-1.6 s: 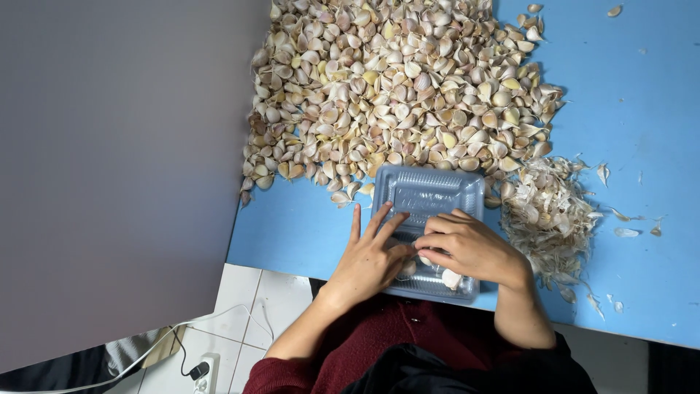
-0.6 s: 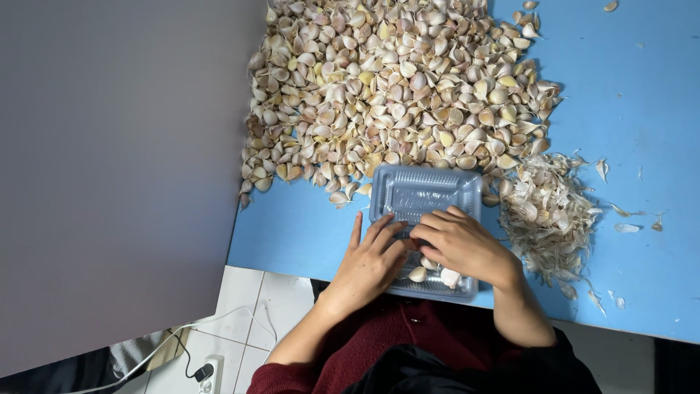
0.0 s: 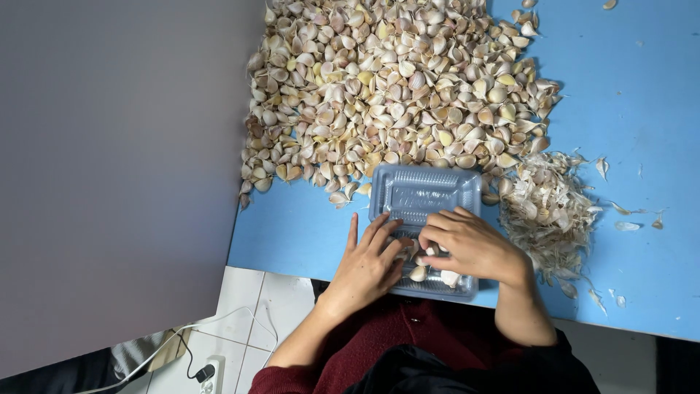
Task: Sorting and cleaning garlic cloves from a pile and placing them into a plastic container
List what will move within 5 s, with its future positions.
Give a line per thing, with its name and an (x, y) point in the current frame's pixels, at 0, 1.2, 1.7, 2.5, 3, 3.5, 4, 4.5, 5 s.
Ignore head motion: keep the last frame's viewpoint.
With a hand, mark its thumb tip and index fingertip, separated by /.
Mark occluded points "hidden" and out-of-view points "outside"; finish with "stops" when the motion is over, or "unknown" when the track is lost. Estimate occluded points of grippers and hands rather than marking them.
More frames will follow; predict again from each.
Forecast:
cream garlic clove: (418, 274) (416, 272) (416, 268) (408, 256) stops
pale pointed garlic clove: (431, 251) (435, 245) (447, 233) stops
pinkish white garlic clove: hidden hidden hidden hidden hidden (394, 142) (426, 251) (429, 253) (420, 245)
small pinkish garlic clove: hidden hidden hidden hidden (433, 123) (434, 132) (435, 172) (435, 212) (436, 251)
left hand: (397, 262)/(407, 243) (413, 277)/(410, 247) (421, 276)/(424, 240) (397, 142)/(400, 129) (404, 131)/(411, 119) (400, 151)/(402, 134) (421, 259)/(427, 251) (426, 263)/(429, 256) (415, 253)/(419, 244)
right hand: (426, 260)/(432, 248) (428, 248)/(436, 244) (459, 208)/(456, 199) (452, 141)/(445, 129) (429, 135)/(425, 118) (444, 143)/(441, 137) (450, 241)/(454, 238) (436, 235)/(444, 235) (431, 237)/(439, 229)

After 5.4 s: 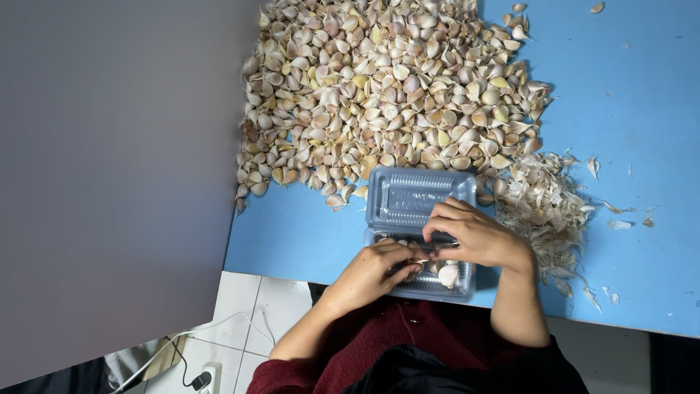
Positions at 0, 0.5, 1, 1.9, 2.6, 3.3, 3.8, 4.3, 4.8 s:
pinkish white garlic clove: (420, 262) (427, 254) (430, 253) (429, 252) (432, 239) stops
left hand: (417, 271)/(420, 261) (426, 252)/(430, 248) (428, 247)/(426, 245) (423, 258)/(424, 251) (387, 179)/(386, 179) (391, 133)/(395, 127) (392, 136)/(392, 121) (397, 135)/(398, 123) (388, 127)/(388, 108)
right hand: (429, 256)/(434, 240) (439, 253)/(436, 235) (437, 258)/(428, 233) (441, 255)/(435, 237) (450, 207)/(444, 200) (445, 136)/(437, 123) (448, 137)/(441, 125) (459, 126)/(450, 119) (463, 127)/(459, 113)

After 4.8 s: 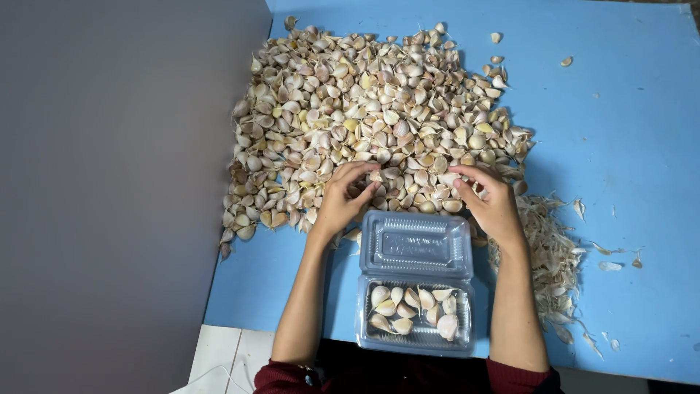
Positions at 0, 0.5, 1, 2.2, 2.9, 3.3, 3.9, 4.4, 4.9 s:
plump white garlic clove: (375, 176) (375, 204) (411, 272) (433, 335) (433, 338) (433, 337) (428, 328) stops
yellowish garlic clove: (450, 178) (441, 205) (427, 312) hidden hidden hidden (422, 315) stops
left hand: (379, 185)/(379, 167) (384, 212)/(380, 194) (419, 288)/(423, 269) (433, 355)/(442, 342) (427, 336)/(435, 335) (431, 332)/(432, 333) (375, 204)/(377, 197) (385, 194)/(395, 184) (388, 195)/(392, 191)
right hand: (453, 186)/(449, 173) (450, 215)/(445, 205) (434, 314)/(435, 312) (455, 291)/(454, 279) (458, 294)/(457, 283) (458, 301)/(462, 289) (447, 301)/(455, 286) (451, 209)/(445, 195) (422, 198)/(413, 191)

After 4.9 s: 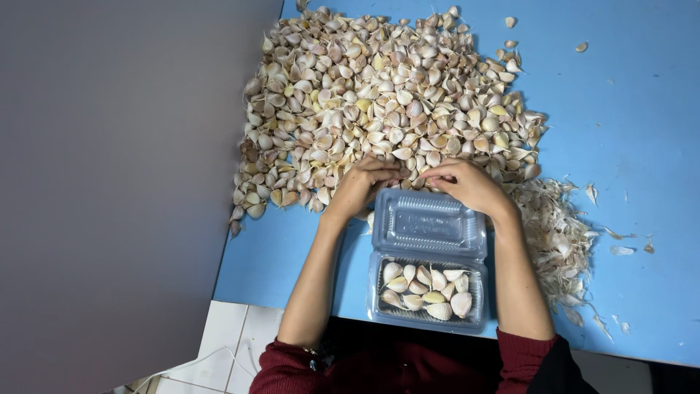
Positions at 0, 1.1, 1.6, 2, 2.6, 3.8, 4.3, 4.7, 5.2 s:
white garlic clove: hidden (418, 180) (419, 182) (436, 165) (421, 265) (414, 267) stops
pinkish cream garlic clove: hidden (369, 165) (374, 165) (373, 163) (406, 225) (394, 257) (397, 265) stops
left hand: (398, 182)/(402, 178) (367, 155)/(368, 151) (369, 156)/(372, 152) (376, 161)/(375, 154) (409, 232)/(411, 220) (391, 271)/(399, 259) (392, 283)/(400, 264) (394, 280)/(402, 268) (393, 280)/(395, 266)
right hand: (432, 187)/(422, 179) (426, 186)/(416, 176) (425, 187)/(422, 182) (440, 171)/(436, 157) (427, 274)/(416, 266) (424, 278)/(433, 273) (424, 278)/(434, 274) (424, 281)/(439, 278) (423, 277)/(433, 275)

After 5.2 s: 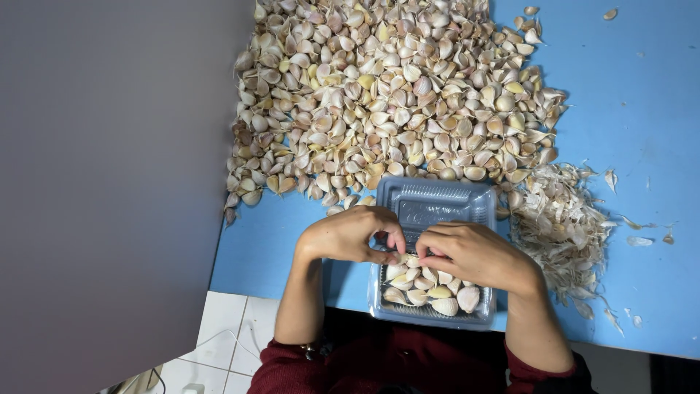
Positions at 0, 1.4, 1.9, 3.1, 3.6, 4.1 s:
slender white garlic clove: hidden (407, 141) (400, 136) (440, 254) (436, 259) (433, 253)
tan garlic clove: hidden hidden hidden (408, 207) (412, 213) (448, 240)
left hand: (392, 268)/(395, 253) (372, 171)/(368, 155) (369, 153)/(369, 148) (408, 217)/(409, 205) (413, 221)/(413, 209) (432, 251)/(433, 239)
right hand: (423, 263)/(434, 261) (408, 147)/(402, 136) (391, 149)/(398, 140) (449, 259)/(455, 255) (445, 259)/(460, 256) (451, 253)/(446, 236)

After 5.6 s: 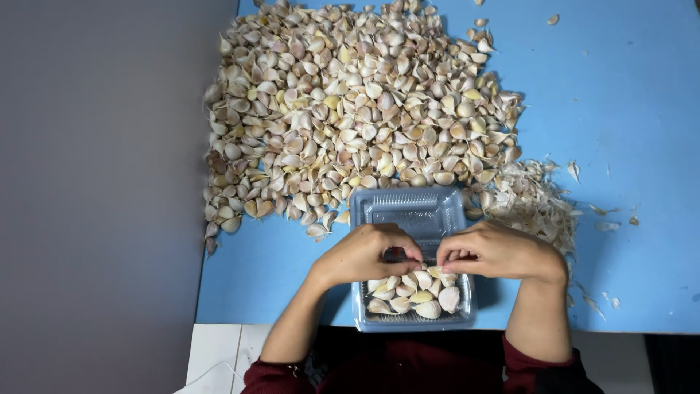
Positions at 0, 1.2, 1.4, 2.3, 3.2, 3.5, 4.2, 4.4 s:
tan garlic clove: (436, 270) (422, 271) stops
ivory garlic clove: hidden hidden hidden (352, 148) (379, 239) (381, 288) (380, 309) (374, 308)
small cream garlic clove: hidden hidden hidden (389, 153) (440, 215) (433, 240) (433, 252) (432, 260)
left hand: (412, 271)/(413, 263) (353, 174)/(357, 168) (350, 165)/(356, 154) (351, 154)/(345, 147) (374, 254)/(383, 234) (374, 301)/(389, 290) (362, 321)/(399, 306) (371, 317)/(394, 303)
right hand: (446, 271)/(451, 265) (435, 185)/(428, 181) (406, 163)/(400, 156) (390, 161)/(386, 154) (444, 213)/(440, 206) (441, 242)/(432, 233) (441, 256)/(435, 248) (441, 265)/(432, 258)

